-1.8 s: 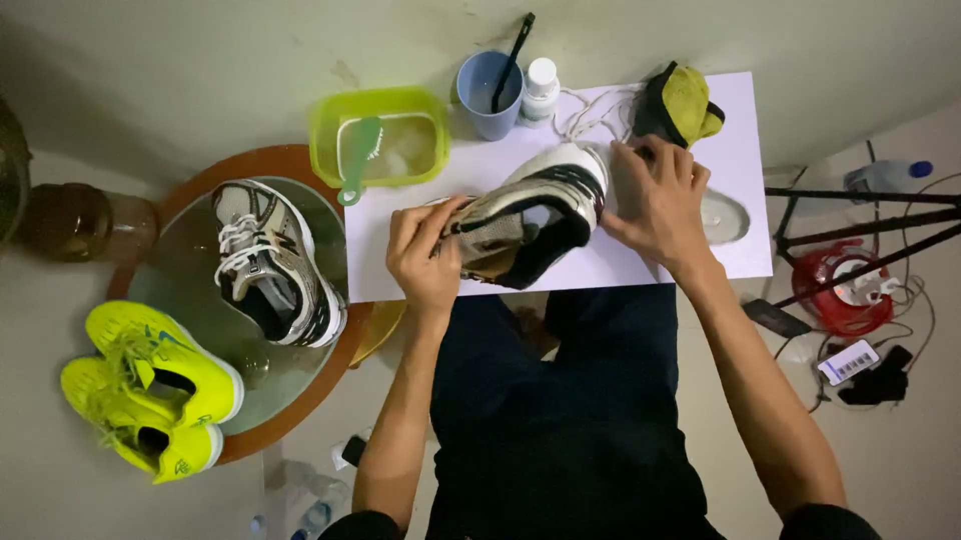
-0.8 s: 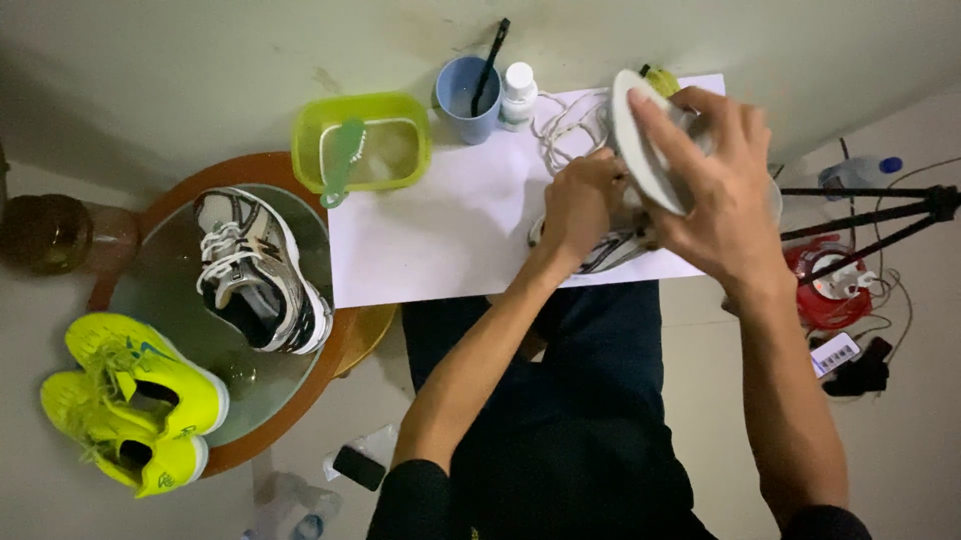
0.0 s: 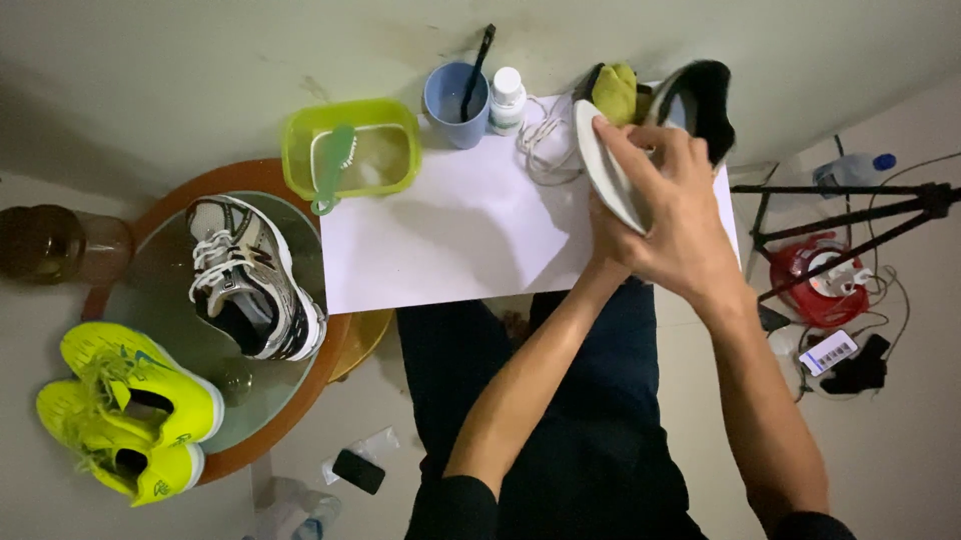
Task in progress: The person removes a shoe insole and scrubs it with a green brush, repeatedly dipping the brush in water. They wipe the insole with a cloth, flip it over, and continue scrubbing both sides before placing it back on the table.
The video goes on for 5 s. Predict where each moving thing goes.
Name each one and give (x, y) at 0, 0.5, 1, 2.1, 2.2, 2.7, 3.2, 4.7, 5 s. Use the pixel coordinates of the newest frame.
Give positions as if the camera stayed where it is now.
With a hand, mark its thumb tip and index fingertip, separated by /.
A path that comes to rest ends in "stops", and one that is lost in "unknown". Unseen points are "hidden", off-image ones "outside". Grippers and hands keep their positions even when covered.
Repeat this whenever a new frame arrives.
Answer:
unlaced white and black sneaker: (685, 132) (668, 171) stops
gray shoe insole: (638, 198) (524, 240) (502, 235) stops
green scrub brush: (332, 166) (332, 166) (337, 157) (341, 155) (334, 164) (421, 224) (438, 241) (417, 229) (415, 239)
left hand: (636, 172)/(606, 138) (424, 187)/(431, 181) (348, 166)/(340, 154) (350, 161)/(343, 136) (350, 165)/(338, 140) (431, 239)/(422, 211) (449, 260)/(442, 233) (424, 247)/(418, 218) (430, 260)/(424, 229)
right hand: (603, 216)/(605, 122) (468, 252)/(469, 185) (459, 272)/(450, 213) (468, 258)/(455, 223) (471, 256)/(455, 221) (468, 259)/(462, 211) (470, 260)/(464, 210) (469, 259)/(479, 201) (469, 260)/(479, 200)

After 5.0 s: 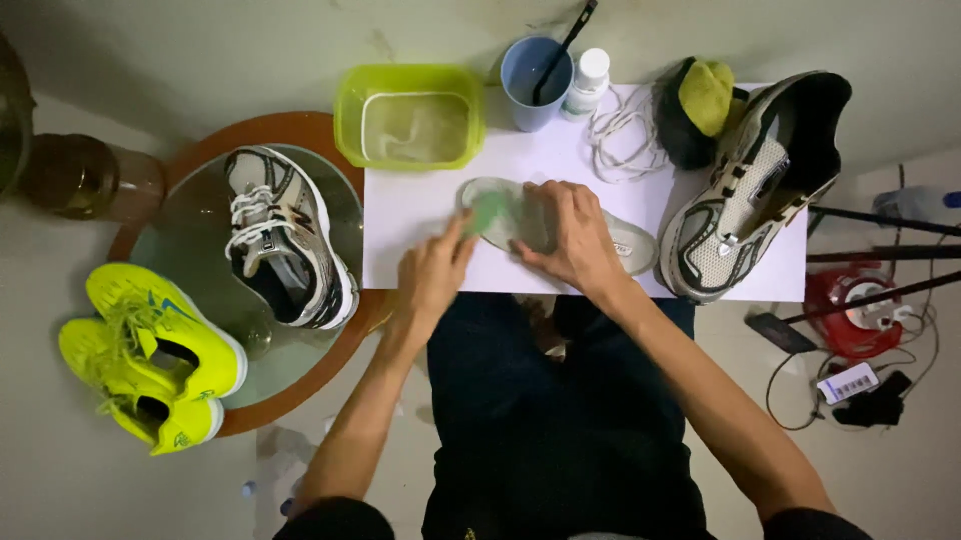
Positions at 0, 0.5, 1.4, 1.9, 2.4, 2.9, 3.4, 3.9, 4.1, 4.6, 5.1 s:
green scrub brush: (473, 224) (480, 207) (487, 234) (474, 216) (502, 208) (500, 239) (487, 207) (509, 225) (472, 219) (490, 210) (502, 238)
left hand: (478, 244)/(476, 211) (481, 224)/(477, 196) (490, 255)/(486, 221) (478, 235)/(472, 205) (507, 229)/(502, 205) (505, 257)/(500, 227) (493, 225)/(488, 194) (508, 246)/(506, 219) (473, 237)/(469, 206) (493, 230)/(488, 194) (503, 258)/(504, 225)

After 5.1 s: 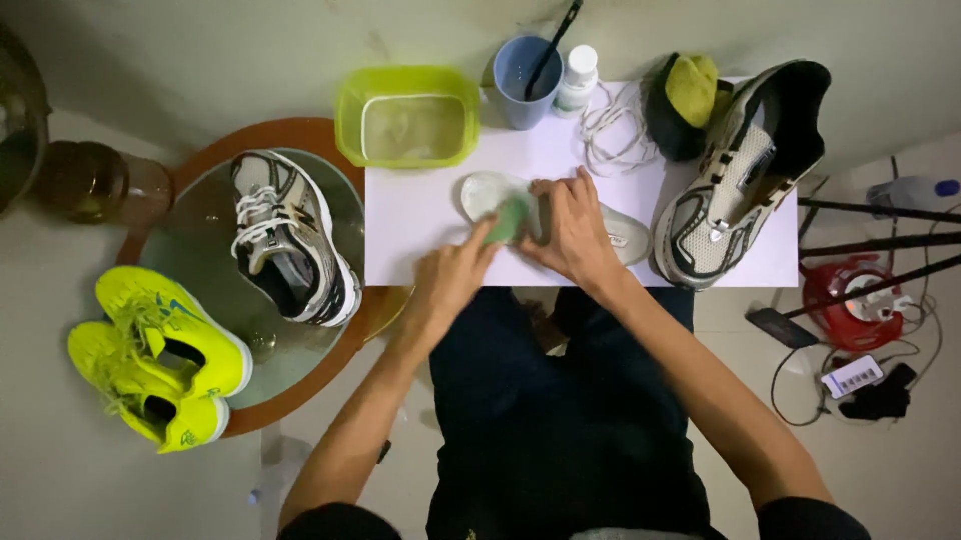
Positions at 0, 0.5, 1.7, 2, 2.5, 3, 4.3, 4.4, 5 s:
green scrub brush: (499, 231) (480, 196) (503, 221) (481, 203) (508, 232) (478, 203) (503, 201) (510, 231) (478, 198)
left hand: (500, 250)/(499, 218) (484, 211)/(476, 180) (504, 242)/(498, 208) (482, 226)/(474, 190) (511, 251)/(505, 221) (481, 223)/(476, 194) (502, 219)/(499, 189) (516, 248)/(509, 219) (486, 214)/(477, 187)
right hand: (529, 236)/(537, 195) (529, 238)/(536, 194) (531, 229)/(538, 194) (531, 228)/(537, 194) (533, 232)/(540, 198) (528, 234)/(537, 199) (547, 222)/(545, 196) stops

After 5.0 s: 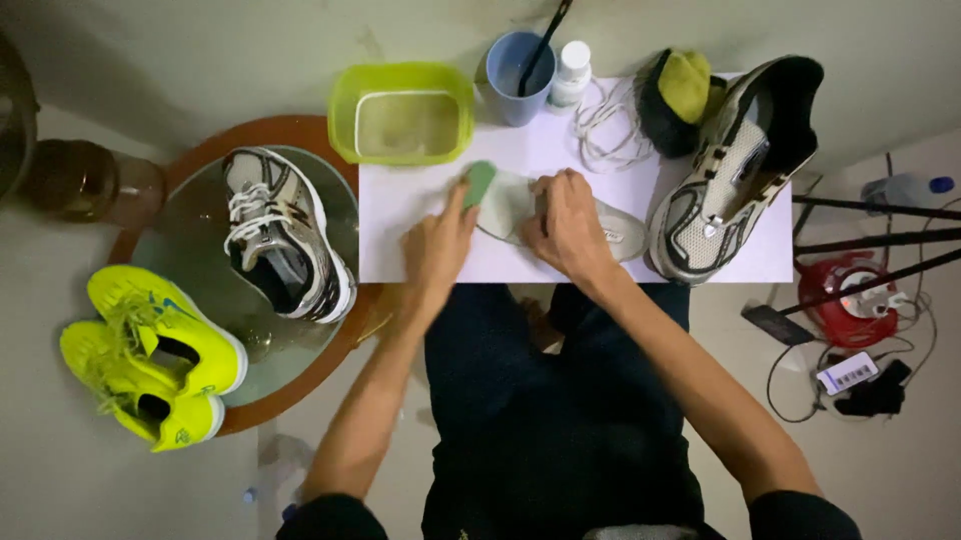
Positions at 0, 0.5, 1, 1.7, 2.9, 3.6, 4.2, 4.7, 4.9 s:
green scrub brush: (471, 197) (501, 203) (480, 215) (505, 213) (515, 221) (469, 195) (448, 208) (385, 119) (408, 124)
left hand: (480, 212)/(470, 185) (501, 220)/(496, 187) (483, 233)/(479, 203) (501, 230)/(500, 197) (514, 239)/(511, 208) (474, 213)/(463, 186) (441, 228)/(441, 203) (393, 132)/(382, 102) (410, 116)/(412, 111)

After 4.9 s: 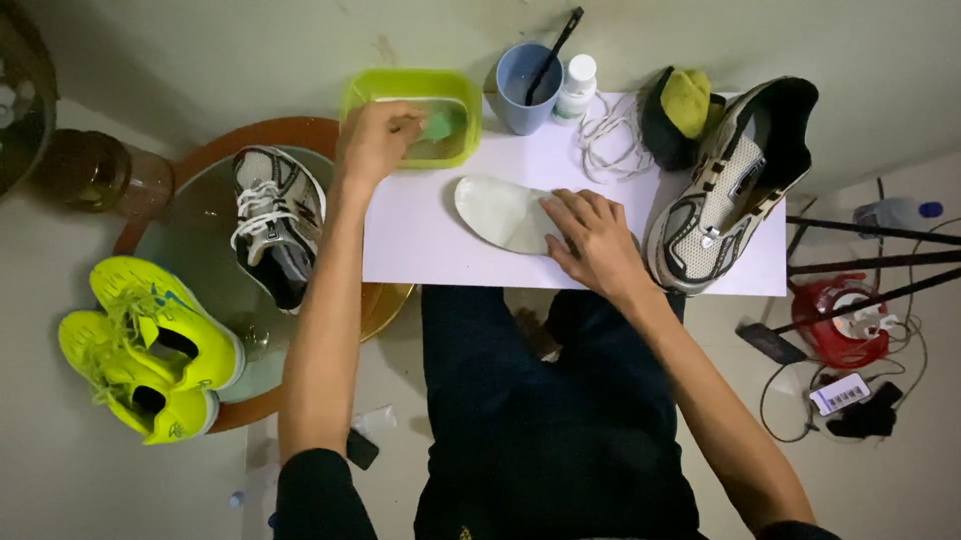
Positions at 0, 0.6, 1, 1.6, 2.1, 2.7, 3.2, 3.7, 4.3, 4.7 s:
green scrub brush: (420, 129) (420, 117) (419, 110) (407, 137) (512, 211) (499, 220) (506, 226) (501, 237) (529, 228) (513, 238)
left hand: (423, 122)/(425, 117) (413, 116)/(388, 99) (404, 101)/(390, 100) (402, 156)/(393, 143) (510, 234)/(506, 200) (492, 240)/(492, 208) (502, 253)/(506, 214) (492, 261)/(495, 230) (523, 251)/(526, 217) (503, 261)/(509, 226)
right hand: (551, 237)/(544, 198) (547, 235)/(540, 199) (547, 237)/(541, 199) (538, 232)/(537, 192) (527, 235)/(545, 181) (531, 245)/(548, 180) stops

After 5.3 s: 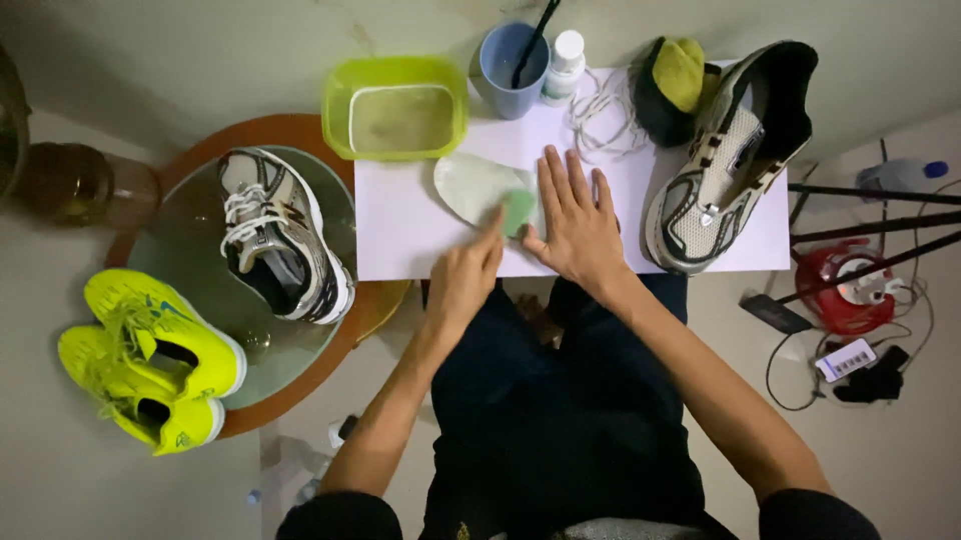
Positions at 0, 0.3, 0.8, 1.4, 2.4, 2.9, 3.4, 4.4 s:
green scrub brush: (509, 222) (488, 199) (505, 232) (442, 190) (459, 183) (518, 205) (538, 209) (436, 200)
left hand: (499, 245)/(505, 209) (489, 231)/(490, 193) (496, 257)/(501, 220) (454, 219)/(453, 195) (463, 207)/(451, 175) (504, 228)/(510, 219) (535, 234)/(543, 192) (438, 226)/(431, 191)
right hand: (528, 231)/(540, 161) (528, 230)/(541, 162) (528, 232)/(539, 165) (527, 231)/(540, 162) (534, 236)/(549, 172) (534, 238)/(550, 174) (536, 233)/(556, 199) (536, 231)/(538, 186)

